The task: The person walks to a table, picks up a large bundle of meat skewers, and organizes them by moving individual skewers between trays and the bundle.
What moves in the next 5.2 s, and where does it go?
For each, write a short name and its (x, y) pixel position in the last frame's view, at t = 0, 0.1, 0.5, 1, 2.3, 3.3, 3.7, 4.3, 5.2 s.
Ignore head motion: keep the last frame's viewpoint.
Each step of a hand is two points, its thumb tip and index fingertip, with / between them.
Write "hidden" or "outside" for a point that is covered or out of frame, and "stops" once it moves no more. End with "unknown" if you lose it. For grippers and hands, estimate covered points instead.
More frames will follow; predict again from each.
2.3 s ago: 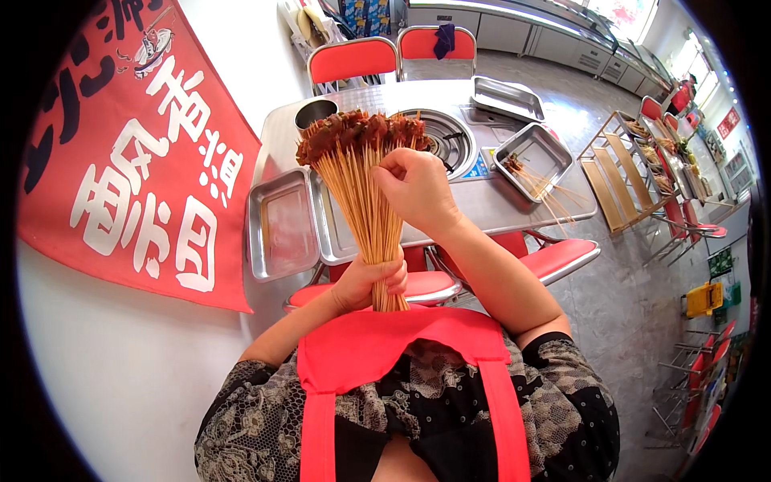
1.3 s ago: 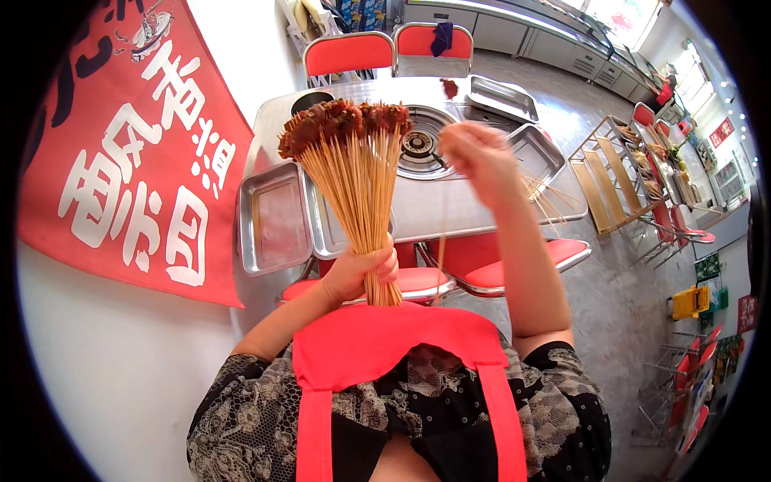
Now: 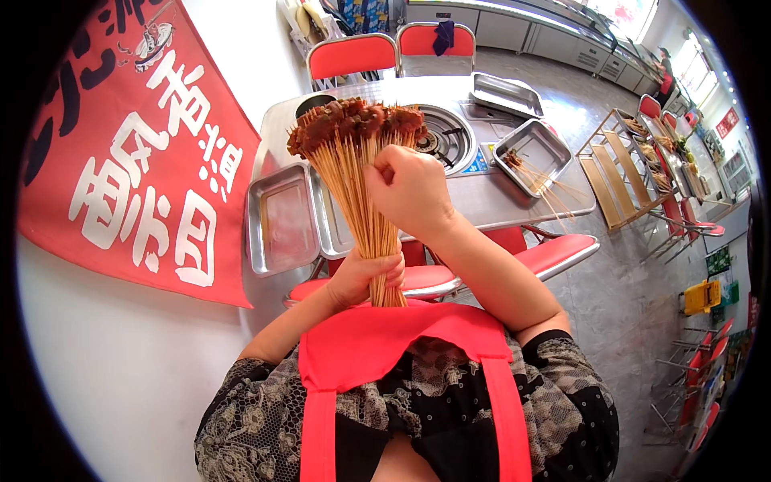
large bundle of meat skewers: (360, 187) (359, 186) (366, 184) (360, 184) (360, 185) (362, 190) (368, 191) (351, 188) (377, 189)
meat skewer: hidden hidden (437, 136) (405, 194) hidden hidden hidden hidden hidden
meat skewer: hidden hidden hidden hidden hidden hidden (402, 160) (387, 197) hidden
left hand: (399, 257)/(400, 250) (398, 257)/(398, 250) (399, 261)/(397, 252) (398, 242)/(400, 235) (402, 254)/(400, 251) (409, 259)/(407, 251) (411, 261)/(407, 253) (396, 240)/(398, 233) (418, 250)/(417, 247)
right hand: (368, 169)/(381, 171) (368, 171)/(375, 174) (452, 102)/(449, 112) (395, 151)/(407, 157) (376, 160)/(374, 167) (364, 169)/(369, 171) (403, 139)/(401, 143) (378, 152)/(386, 154) (372, 177)/(383, 178)

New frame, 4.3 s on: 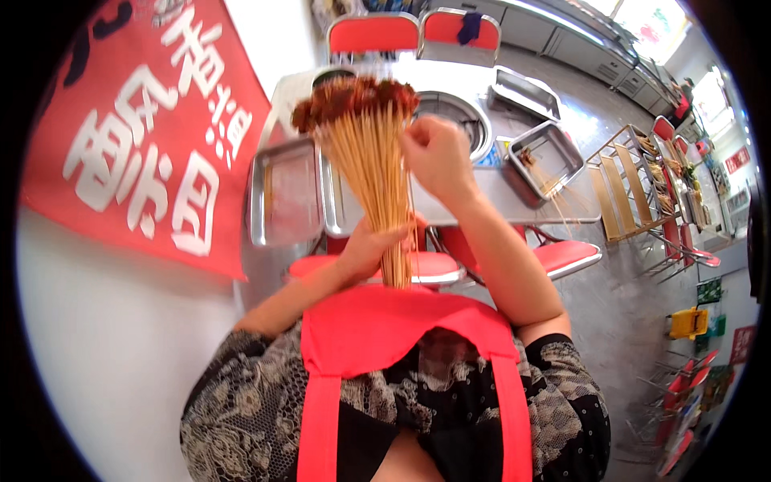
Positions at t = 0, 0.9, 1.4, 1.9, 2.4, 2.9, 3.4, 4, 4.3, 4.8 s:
large bundle of meat skewers: (371, 166) (397, 171) (407, 175) (393, 172) (393, 173) (386, 176) (384, 170) (380, 175) stops
meat skewer: hidden hidden (461, 137) (444, 177) (427, 183) hidden hidden hidden hidden hidden
left hand: (412, 225)/(414, 219) (432, 239)/(430, 235) (435, 244)/(431, 238) (424, 241)/(425, 233) (427, 245)/(432, 232) (425, 244)/(425, 242) (422, 245)/(420, 240) (419, 246)/(418, 239) stops
right hand: (405, 134)/(412, 137) (397, 158)/(407, 160) (464, 114)/(466, 126) (443, 141)/(454, 151) (425, 146)/(434, 152) (398, 147)/(412, 154) (393, 147)/(406, 153) (387, 154)/(397, 159) (381, 161)/(389, 167) (382, 159)/(386, 163)

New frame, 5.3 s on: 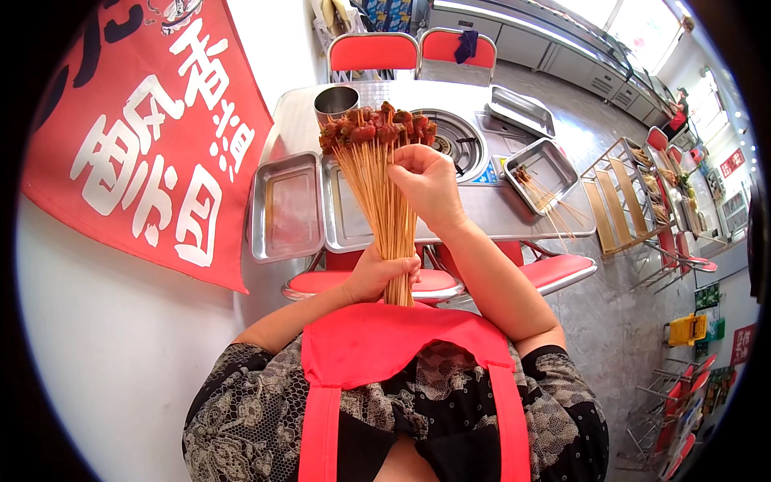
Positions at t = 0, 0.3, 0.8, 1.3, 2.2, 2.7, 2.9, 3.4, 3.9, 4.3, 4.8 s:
large bundle of meat skewers: (383, 190) (384, 189) (386, 190) (380, 192) (363, 183) (373, 186) (371, 187) (371, 188) (377, 189) (370, 192) (340, 172)
double-stick meat skewer: hidden hidden hidden hidden (418, 206) (404, 193) hidden hidden hidden hidden hidden
double-stick meat skewer: hidden hidden hidden hidden hidden hidden hidden hidden (400, 151) (487, 44) (443, 231)
left hand: (415, 261)/(414, 253) (415, 259)/(414, 254) (417, 260)/(414, 255) (415, 262)/(411, 253) (401, 247)/(403, 242) (408, 260)/(409, 249) (407, 260)/(407, 251) (409, 263)/(408, 254) (409, 266)/(408, 253) (399, 251)/(400, 244) (365, 212)/(371, 216)
right hand: (391, 167)/(390, 167) (391, 160)/(392, 160) (399, 160)/(399, 159) (397, 173)/(395, 179) (408, 160)/(419, 165) (403, 162)/(413, 165) (400, 159)/(415, 165) (378, 166)/(389, 170) (397, 131)/(406, 141) (483, 49)/(489, 60) (436, 235)/(436, 229)

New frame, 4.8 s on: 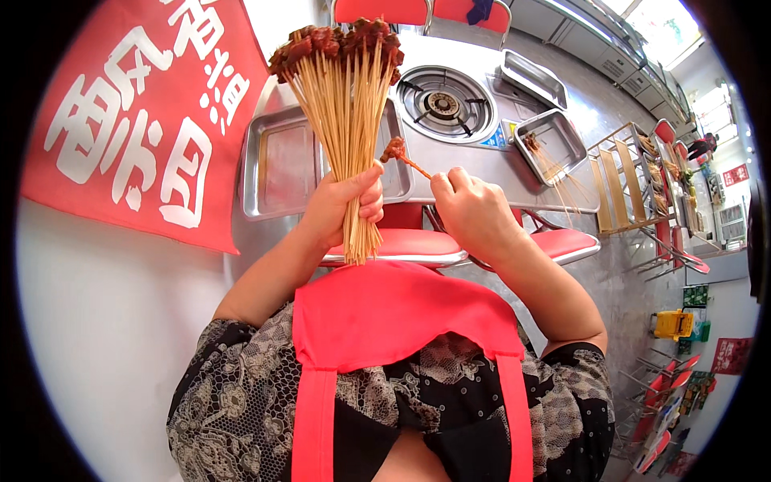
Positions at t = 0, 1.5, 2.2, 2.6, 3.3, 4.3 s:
large bundle of meat skewers: (346, 120) (364, 130) (365, 138) (367, 140) (369, 137) (380, 140)
double-stick meat skewer: (458, 193) (474, 216) (473, 215) (473, 211) (498, 210) (493, 219)
left hand: (373, 166)/(379, 171) (384, 183)/(395, 182) (385, 186)/(393, 188) (388, 190)/(394, 190) (385, 196)/(394, 188) (392, 202)/(402, 196)
right hand: (449, 196)/(450, 190) (457, 211)/(457, 208) (451, 200)/(453, 197) (446, 193)/(449, 192) (483, 216)/(475, 202) (472, 222)/(468, 219)

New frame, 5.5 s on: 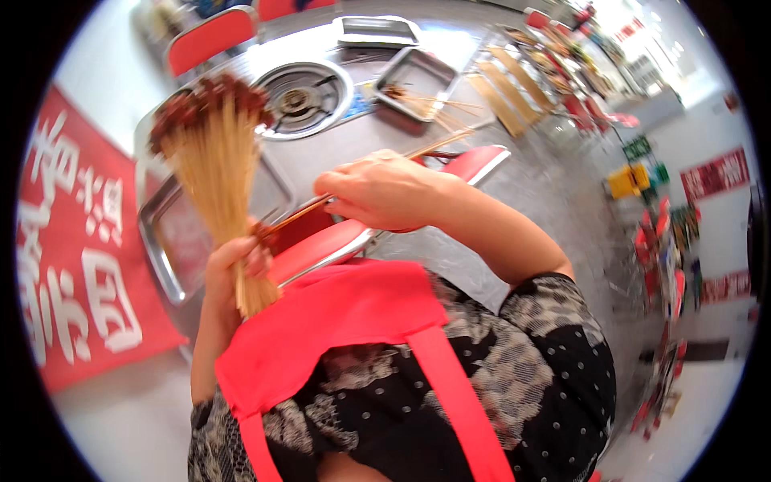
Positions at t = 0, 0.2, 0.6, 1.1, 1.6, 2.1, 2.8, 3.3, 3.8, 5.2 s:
large bundle of meat skewers: (219, 178) (227, 168) (220, 175) (214, 175) (213, 184) (220, 181) (223, 181) (227, 174) (237, 172) (398, 89)
double-stick meat skewer: (355, 183) (376, 177) (372, 171) (276, 155) (251, 188) (248, 187) hidden hidden hidden hidden
meat skewer: hidden hidden hidden hidden hidden hidden (226, 183) (265, 148) (258, 171) hidden
left hand: (250, 237)/(259, 225) (250, 234)/(257, 224) (257, 228)/(263, 219) (271, 218)/(267, 211) (275, 226)/(275, 218) (280, 228)/(285, 217) (290, 226)/(287, 218) (287, 226)/(287, 219) (295, 238)/(299, 222) (432, 152)/(430, 147)
right hand: (339, 206)/(336, 196) (357, 200)/(349, 194) (372, 171)/(362, 166) (256, 133)/(250, 138) (226, 167)/(228, 168) (237, 172)/(246, 163) (207, 160)/(213, 160) (242, 82)/(239, 98) (231, 122)/(241, 130) (412, 210)/(415, 191)

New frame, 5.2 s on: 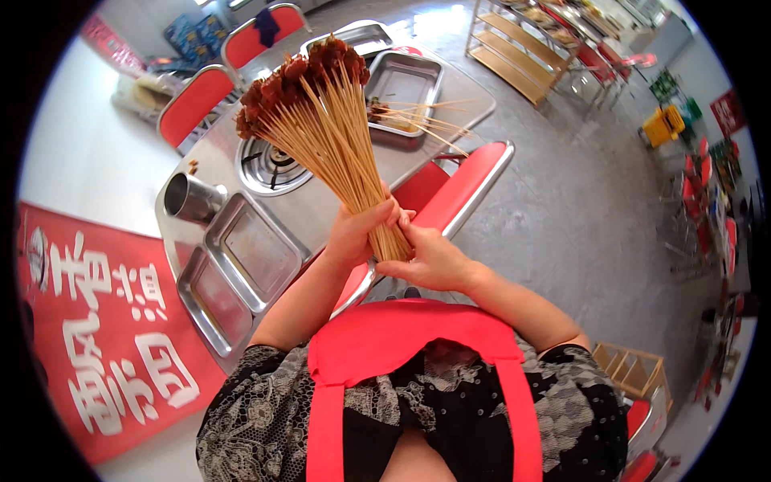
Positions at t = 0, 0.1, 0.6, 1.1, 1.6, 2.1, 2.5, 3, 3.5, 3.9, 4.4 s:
large bundle of meat skewers: (334, 142) (351, 135) (574, 138) (608, 115) (585, 50) outside outside outside outside outside outside
left hand: (387, 203)/(387, 194) (407, 198)/(406, 192) (558, 182)/(556, 189) (604, 151)/(601, 151) (587, 80)/(584, 79) (532, 20)/(529, 22) outside outside outside outside outside
right hand: (380, 270)/(390, 239) (409, 264)/(420, 236) (574, 154)/(538, 138) (597, 127)/(593, 122) (576, 57)/(573, 57) (516, 5)/(508, 7) outside outside outside outside outside

